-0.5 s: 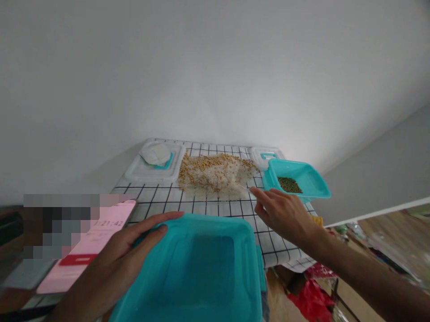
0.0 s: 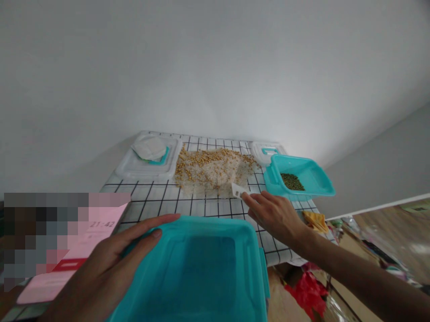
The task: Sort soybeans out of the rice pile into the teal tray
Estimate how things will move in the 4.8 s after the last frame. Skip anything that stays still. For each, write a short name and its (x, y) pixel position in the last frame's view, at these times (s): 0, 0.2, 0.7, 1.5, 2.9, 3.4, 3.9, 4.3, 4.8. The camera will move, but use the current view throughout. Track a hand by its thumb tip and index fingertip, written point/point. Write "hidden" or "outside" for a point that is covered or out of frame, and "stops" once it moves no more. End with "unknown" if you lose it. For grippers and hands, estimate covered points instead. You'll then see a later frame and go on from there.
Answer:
teal plastic tray: (193, 274) (192, 272) (193, 272) (193, 273) (183, 314) outside outside outside outside
white slotted scraper: (241, 191) (239, 194) (240, 192) (239, 190) (239, 207) (235, 206) (237, 211) stops
left hand: (165, 228)/(170, 218) (163, 226)/(169, 218) (163, 227)/(169, 218) (163, 226)/(167, 217) (145, 262)/(149, 242) (151, 288)/(159, 269) unknown
right hand: (252, 209)/(243, 198) (252, 212)/(243, 201) (254, 210)/(243, 200) (250, 205)/(241, 194) (254, 223)/(242, 214) (252, 219)/(239, 211) (254, 223)/(239, 216) stops

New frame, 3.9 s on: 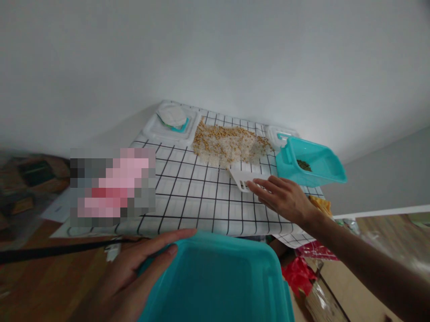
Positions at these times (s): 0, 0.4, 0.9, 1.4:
teal plastic tray: (221, 277) (231, 288) (238, 286) (232, 287)

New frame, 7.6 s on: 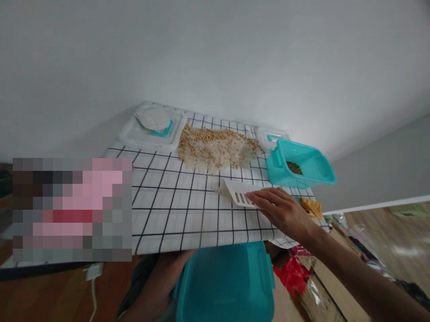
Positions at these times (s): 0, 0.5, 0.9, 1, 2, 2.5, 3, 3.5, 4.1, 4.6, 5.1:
teal plastic tray: (225, 284) (225, 285) (228, 284) (228, 284) (233, 283) (232, 277) stops
white slotted scraper: (246, 193) (243, 188) (241, 185) (238, 184) (244, 192) (242, 189) (237, 210) (254, 183) (256, 188) (247, 200) (245, 207)
left hand: (197, 242)/(193, 240) (197, 241)/(191, 232) unknown
right hand: (259, 207)/(249, 196) (259, 200)/(247, 191) (255, 196)/(245, 185) (253, 195)/(242, 185) (247, 201)/(237, 194) (249, 196)/(239, 189) (255, 206)/(241, 208) (273, 194)/(260, 183) (266, 197)/(269, 202) (254, 205)/(261, 211) (253, 214)/(260, 220)

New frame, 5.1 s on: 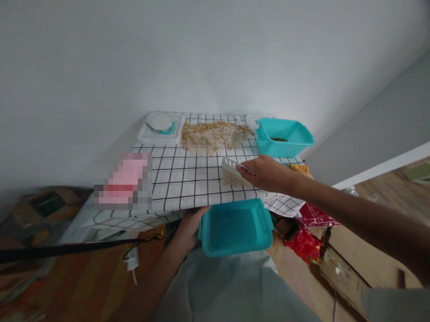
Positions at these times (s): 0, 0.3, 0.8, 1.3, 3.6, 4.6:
teal plastic tray: (236, 227) (236, 227) (243, 245) (247, 234) (234, 223) (235, 222)
white slotted scraper: (234, 168) (233, 170) (234, 168) (235, 166) (229, 184) (221, 170)
left hand: (213, 207)/(211, 203) (213, 207)/(209, 201) (220, 215)/(220, 213) (220, 209)/(221, 208) (211, 202)/(206, 196) (212, 202)/(206, 194)
right hand: (239, 170)/(248, 178) (239, 172)/(248, 180) (239, 167)/(248, 174) (239, 165)/(247, 171) (240, 190)/(240, 190) (229, 174)/(227, 172)

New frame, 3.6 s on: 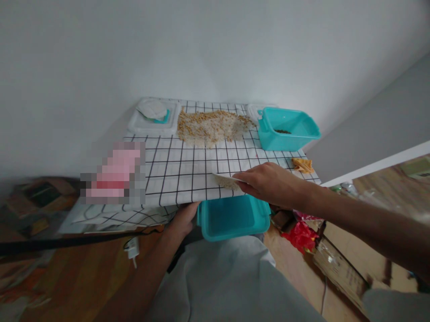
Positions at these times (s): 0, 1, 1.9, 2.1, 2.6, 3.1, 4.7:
teal plastic tray: (233, 217) (234, 217) (230, 223) (232, 222) (233, 218) (233, 222) (276, 82)
white slotted scraper: (229, 179) (221, 164) (236, 208) (237, 202) (235, 168) (247, 217) (305, 78)
left hand: (209, 197)/(204, 190) (210, 196)/(204, 188) (210, 198)/(206, 193) (209, 197)/(205, 192) (210, 198)/(203, 190) (210, 198)/(205, 192) (260, 48)/(258, 58)
right hand: (240, 186)/(240, 185) (229, 169)/(226, 166) (255, 214)/(241, 206) (260, 207)/(244, 198) (249, 176)/(243, 171) (271, 232)/(256, 219) (310, 67)/(303, 74)

